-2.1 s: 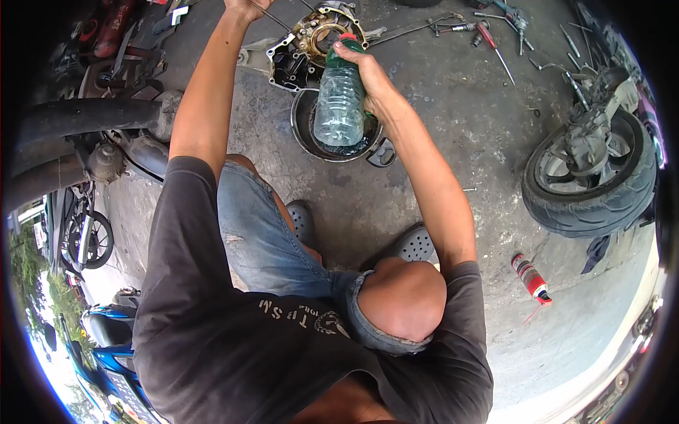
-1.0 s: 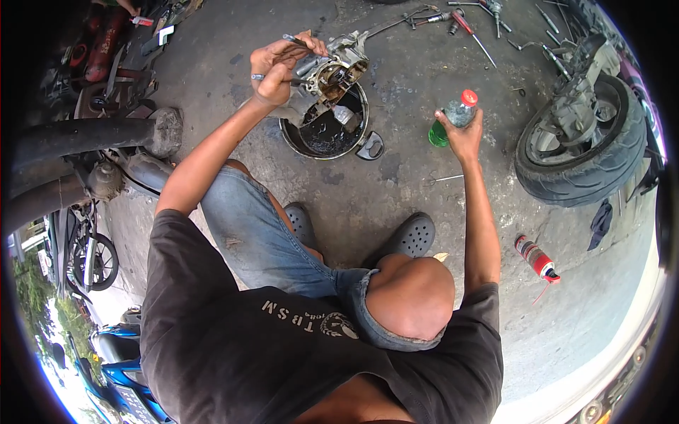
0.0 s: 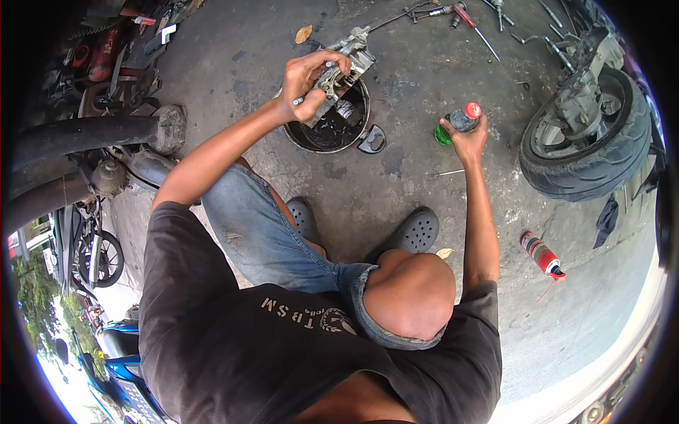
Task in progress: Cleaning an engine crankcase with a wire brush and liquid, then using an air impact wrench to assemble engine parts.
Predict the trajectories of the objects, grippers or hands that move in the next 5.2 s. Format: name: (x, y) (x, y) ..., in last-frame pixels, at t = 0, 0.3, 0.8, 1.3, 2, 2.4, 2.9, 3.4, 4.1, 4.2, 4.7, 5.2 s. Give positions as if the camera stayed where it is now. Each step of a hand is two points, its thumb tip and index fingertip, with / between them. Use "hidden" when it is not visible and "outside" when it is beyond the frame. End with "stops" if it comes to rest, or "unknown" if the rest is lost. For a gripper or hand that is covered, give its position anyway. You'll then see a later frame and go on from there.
metal engine crankcase with long studs: (339, 72) (319, 68) (288, 68) (274, 70) (274, 72) (268, 70) (262, 69) (264, 70) (270, 76) (272, 77) (270, 73) (286, 70)
clear plastic bottle with red cap and green liquid: (457, 123) (460, 130) (474, 143) (476, 103) (460, 79) stops
paintbrush with orange-red handle: (342, 108) (342, 108) (342, 108) (342, 108) (342, 108) (329, 107) (337, 106) (345, 105) (349, 101) (348, 103) (330, 101) (282, 104)
left hand: (322, 89)/(344, 67) (243, 50)/(267, 24) (200, 42)/(217, 21) (192, 57)/(208, 25) (193, 59)/(212, 28) (170, 68)/(185, 34) (168, 69)/(184, 37) (201, 49)/(219, 21) (175, 40)/(193, 17) (177, 36)/(195, 16) (180, 29)/(206, 9) (200, 19)/(219, 1)
right hand: (443, 121)/(469, 112) (445, 130)/(472, 120) (469, 141)/(504, 135) (468, 95)/(494, 90) (453, 72)/(494, 65) (341, 106)/(345, 102) (323, 118)/(324, 111) (347, 121)/(347, 109) (363, 112)/(364, 106) (364, 113)/(367, 107) (350, 116)/(355, 114) (309, 127)/(302, 106)

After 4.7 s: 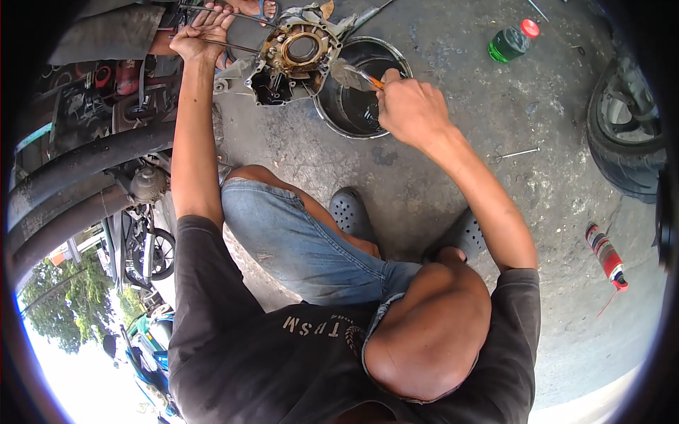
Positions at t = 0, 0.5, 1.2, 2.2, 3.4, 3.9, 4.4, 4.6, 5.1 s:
metal engine crankcase with long studs: (296, 57) (305, 51) (338, 40) (344, 33) (339, 30) (336, 24) (340, 31) (333, 29) (327, 41)
paintbrush with orange-red handle: (366, 78) (308, 89) (340, 73) (360, 73) (356, 84) (374, 40) (367, 17) (361, 10) (312, 33)
left hand: (183, 34)/(206, 8) (189, 21)/outside outside outside outside (230, 1)/outside (225, 8)/outside (218, 12)/outside (208, 10)/outside
right hand: (390, 95)/(397, 92) (343, 112)/(332, 89) (368, 90)/(359, 76) (384, 93)/(378, 81) (390, 97)/(386, 84) (415, 74)/(415, 54) (404, 47)/(401, 24) (406, 36)/(402, 15) (372, 51)/(364, 29)

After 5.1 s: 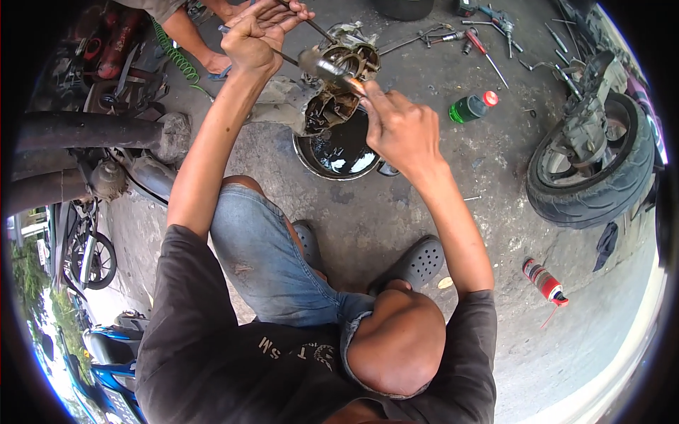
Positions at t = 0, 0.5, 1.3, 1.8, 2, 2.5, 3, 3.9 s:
metal engine crankcase with long studs: (337, 85) (341, 84) (334, 83) (333, 81) (332, 82) (325, 79) (329, 79) (322, 76)
paintbrush with orange-red handle: (343, 78) (364, 76) (378, 76) (360, 102) (379, 86) (373, 82) (374, 83) (347, 118)
left hand: (255, 19)/outside (236, 10)/outside (226, 7)/outside (220, 9)/outside (226, 10)/outside (207, 13)/outside (221, 6)/outside (224, 14)/outside
right hand: (370, 102)/(370, 83) (386, 107)/(381, 86) (392, 113)/(392, 87) (386, 137)/(379, 109) (407, 113)/(396, 88) (397, 118)/(393, 90) (390, 106)/(392, 95) (360, 143)/(363, 126)

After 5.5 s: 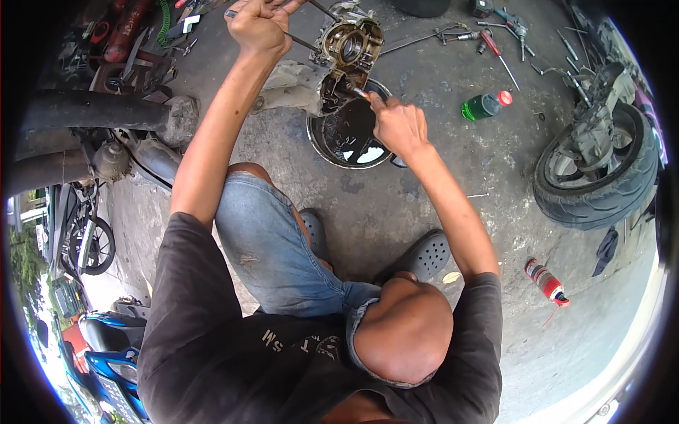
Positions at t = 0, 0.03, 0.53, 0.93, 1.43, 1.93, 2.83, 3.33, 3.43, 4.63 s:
metal engine crankcase with long studs: (344, 59) (344, 59) (344, 60) (337, 63) (348, 82) (347, 83) (355, 85) (356, 90) (353, 90) (352, 97)
clear plastic bottle with red cap and green liquid: (485, 106) (485, 106) (485, 106) (485, 106) (487, 110) (488, 110) (384, 164) (366, 184) (364, 182) (371, 184)
paintbrush with orange-red handle: (359, 92) (359, 94) (385, 93) (436, 95) (417, 132) stops
left hand: outside outside (248, 0)/outside (253, 3)/outside (277, 22)/(309, 4) (285, 21)/(313, 6) (300, 21)/(331, 14) (301, 23)/(333, 16) (301, 22)/(333, 16) (342, 51)/(369, 46)
right hand: (383, 117)/(373, 97) (380, 117)/(372, 98) (399, 109)/(398, 101) (442, 108)/(443, 102) (472, 112)/(507, 120) (472, 101)/(490, 104) (359, 136)/(361, 148) (337, 163)/(343, 173) (335, 163)/(341, 172) (348, 168)/(354, 173)

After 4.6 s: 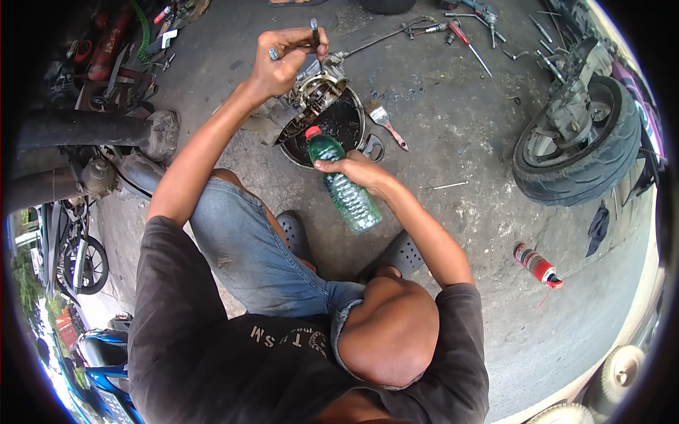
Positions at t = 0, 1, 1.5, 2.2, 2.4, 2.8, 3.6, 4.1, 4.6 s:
metal engine crankcase with long studs: (312, 95) (299, 92) (296, 95) (304, 90) (300, 92) (297, 93) (281, 82) (282, 91) (267, 71)
clear plastic bottle with red cap and green liquid: (344, 180) (437, 106) (438, 117) (490, 128) (488, 135) stops
wire brush with long grey handle: hidden hidden hidden hidden hidden hidden outside (436, 50) (407, 28)
left hand: (298, 53)/(324, 46) (279, 51)/(301, 39) (267, 55)/(292, 40) (260, 52)/(288, 33) (262, 55)/(289, 38) (262, 51)/(289, 36) (224, 26)/(234, 7) (191, 27)/(191, 32) (199, 21)/(207, 9)
right hand: (318, 166)/(327, 171) (417, 109)/(451, 95) (425, 125)/(455, 105) (481, 121)/(507, 111) (485, 129)/(511, 120) (467, 32)/(490, 22) outside (423, 73)/(427, 74) (376, 68)/(396, 64)

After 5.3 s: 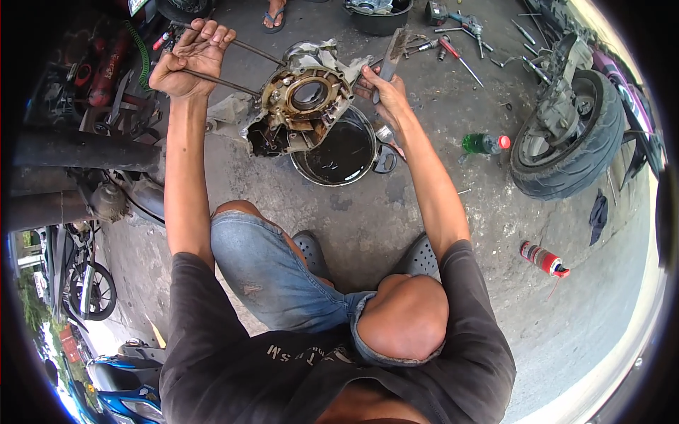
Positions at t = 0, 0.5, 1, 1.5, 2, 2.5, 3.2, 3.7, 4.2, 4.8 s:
metal engine crankcase with long studs: (302, 101) (300, 85) (309, 95) (302, 116) (312, 134) (331, 131) (327, 143) (307, 129) (314, 127) (318, 126)
wire brush with long grey handle: (389, 61) (409, 44) (410, 36) (370, 35) (392, 60) (419, 69) (398, 74) (321, 60) (321, 52) (302, 46)
left hand: (171, 71)/(199, 25) (168, 87)/(182, 57) (210, 96)/(217, 89) (223, 125)/(226, 126) (223, 159)/(225, 156) (235, 158)/(250, 149) (239, 164)/(252, 157) (238, 149)/(254, 146) (300, 131)/(284, 98) (299, 104)/(282, 106)
right hand: (364, 69)/(372, 72) (365, 51)/(383, 52) (348, 57)/(375, 58) (307, 82)/(336, 75) (338, 102)/(365, 89) (369, 101)/(394, 89) (345, 108)/(374, 95) (273, 86)/(295, 74) (278, 92)/(304, 74) (274, 101)/(299, 79)

